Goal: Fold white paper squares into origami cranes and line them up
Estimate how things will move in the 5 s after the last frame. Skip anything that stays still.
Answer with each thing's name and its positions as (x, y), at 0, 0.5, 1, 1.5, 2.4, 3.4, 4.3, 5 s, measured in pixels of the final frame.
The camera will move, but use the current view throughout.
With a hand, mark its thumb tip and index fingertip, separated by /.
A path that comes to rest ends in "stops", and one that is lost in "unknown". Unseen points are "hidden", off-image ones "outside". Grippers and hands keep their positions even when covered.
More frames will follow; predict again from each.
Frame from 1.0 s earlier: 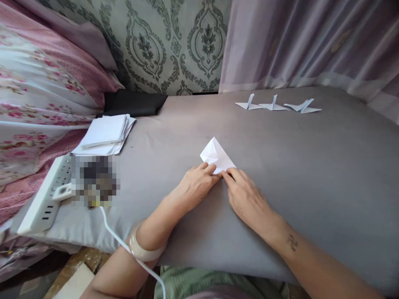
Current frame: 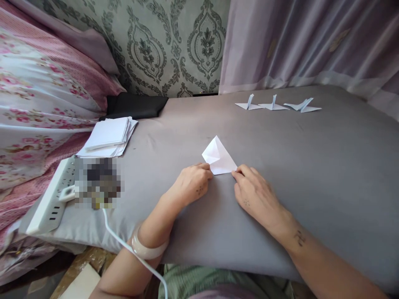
left hand: (203, 179)/(209, 185) (189, 151)/(197, 151) (211, 170)/(214, 174) (216, 175)/(218, 177) (223, 168)/(220, 169) (210, 163)/(211, 161) (214, 163)/(213, 162) (215, 163)/(215, 166)
right hand: (242, 181)/(233, 181) (242, 164)/(241, 142) (243, 163)/(234, 164) (237, 174)/(232, 173) (239, 170)/(237, 171) (235, 180)/(222, 171) (220, 170)/(219, 167) (218, 168)/(218, 168)

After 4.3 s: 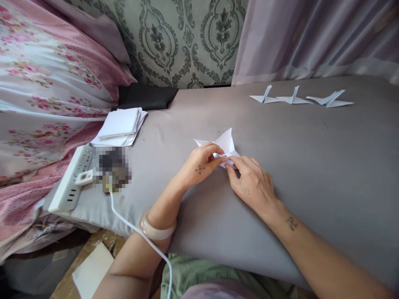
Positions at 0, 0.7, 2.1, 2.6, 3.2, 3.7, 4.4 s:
left hand: (225, 158)/(223, 158) (226, 159)/(225, 161) (230, 161)/(224, 164) (234, 163)/(227, 163) (234, 162)/(232, 163) (235, 163)/(240, 160) (239, 168)/(241, 166)
right hand: (230, 166)/(229, 163) (228, 164)/(228, 164) (226, 169)/(230, 171) stops

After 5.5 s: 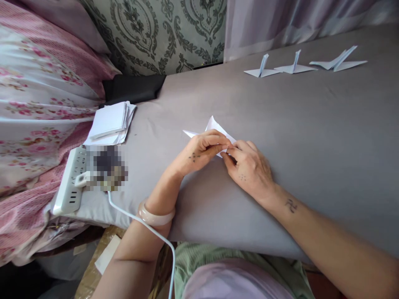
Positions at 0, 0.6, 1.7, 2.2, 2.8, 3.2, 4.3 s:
partly folded white paper crane: (214, 132) (216, 138) (216, 131) (222, 135) (221, 134) (222, 134) (224, 133)
left hand: (228, 146)/(234, 150) (233, 144)/(239, 148) (234, 145)/(251, 141) (218, 149)/(224, 151) unknown
right hand: (225, 153)/(226, 157) (256, 143)/(245, 140) (236, 149)/(235, 153) (235, 150)/(233, 149) (235, 146)/(241, 153) (239, 147)/(244, 154) (244, 150)/(245, 154)

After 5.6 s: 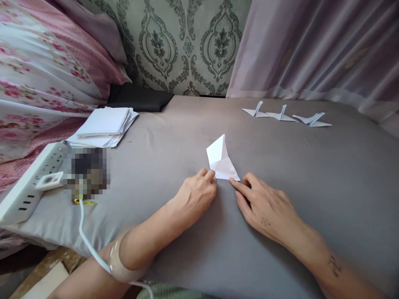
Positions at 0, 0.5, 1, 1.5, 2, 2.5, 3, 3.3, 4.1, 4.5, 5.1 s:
partly folded white paper crane: (221, 160) (221, 159) (212, 161) (234, 167) (231, 174) (243, 172) (233, 167) (226, 164) (228, 173) (221, 163) (218, 164)
left hand: (208, 189)/(211, 190) (200, 170)/(207, 176) (197, 141)/(200, 156) (233, 175)/(232, 160) (220, 160)/(219, 167) (237, 178)/(241, 178) (216, 155)/(216, 157) (210, 151)/(211, 153) (222, 164)/(223, 164) (207, 150)/(208, 150) (207, 151)/(208, 152)
right hand: (241, 193)/(231, 181) (251, 179)/(246, 183) (228, 177)/(220, 164) (231, 169)/(230, 163) (227, 194)/(230, 168) (242, 174)/(244, 173) (257, 176)/(249, 159) (248, 190)/(234, 178) (242, 194)/(229, 191) (250, 190)/(247, 171) (242, 191)/(230, 191)

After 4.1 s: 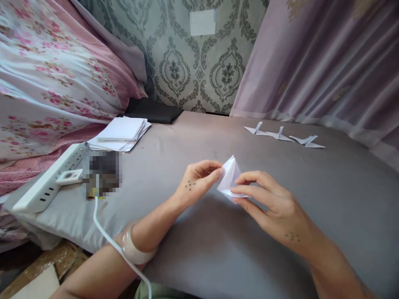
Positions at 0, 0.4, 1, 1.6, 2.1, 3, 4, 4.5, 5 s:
partly folded white paper crane: (231, 179) (224, 171) (222, 172) (230, 181) (239, 192) (235, 196) (220, 189) (227, 190) (233, 195)
left hand: (226, 172)/(226, 172) (214, 159)/(214, 159) (213, 160)/(213, 162) (230, 176)/(230, 177) (237, 188)/(242, 185) (231, 176)/(233, 179) (215, 161)/(215, 163) (228, 172)/(227, 175) (236, 185)/(236, 186)
right hand: (242, 199)/(231, 194) (249, 195)/(246, 178) (242, 196)/(232, 194) (237, 193)/(235, 191) (238, 185)/(245, 177) (238, 189)/(242, 176) (240, 216)/(219, 209) (240, 196)/(228, 192) (239, 189)/(237, 188)

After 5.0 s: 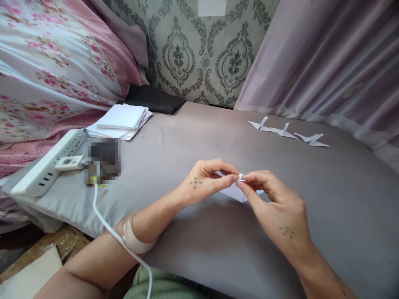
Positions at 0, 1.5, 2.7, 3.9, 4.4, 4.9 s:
partly folded white paper crane: (238, 189) (230, 176) (232, 192) (231, 182) (227, 184) (223, 174)
left hand: (241, 179)/(241, 180) (224, 158)/(223, 157) (241, 181)/(240, 178) (240, 172)/(233, 169) (236, 168)/(231, 168) (225, 155)/(222, 157)
right hand: (244, 183)/(242, 182) (285, 173)/(279, 163) (242, 187)/(242, 190) (237, 176)/(232, 173) (233, 178)/(230, 172) (230, 179)/(227, 178)

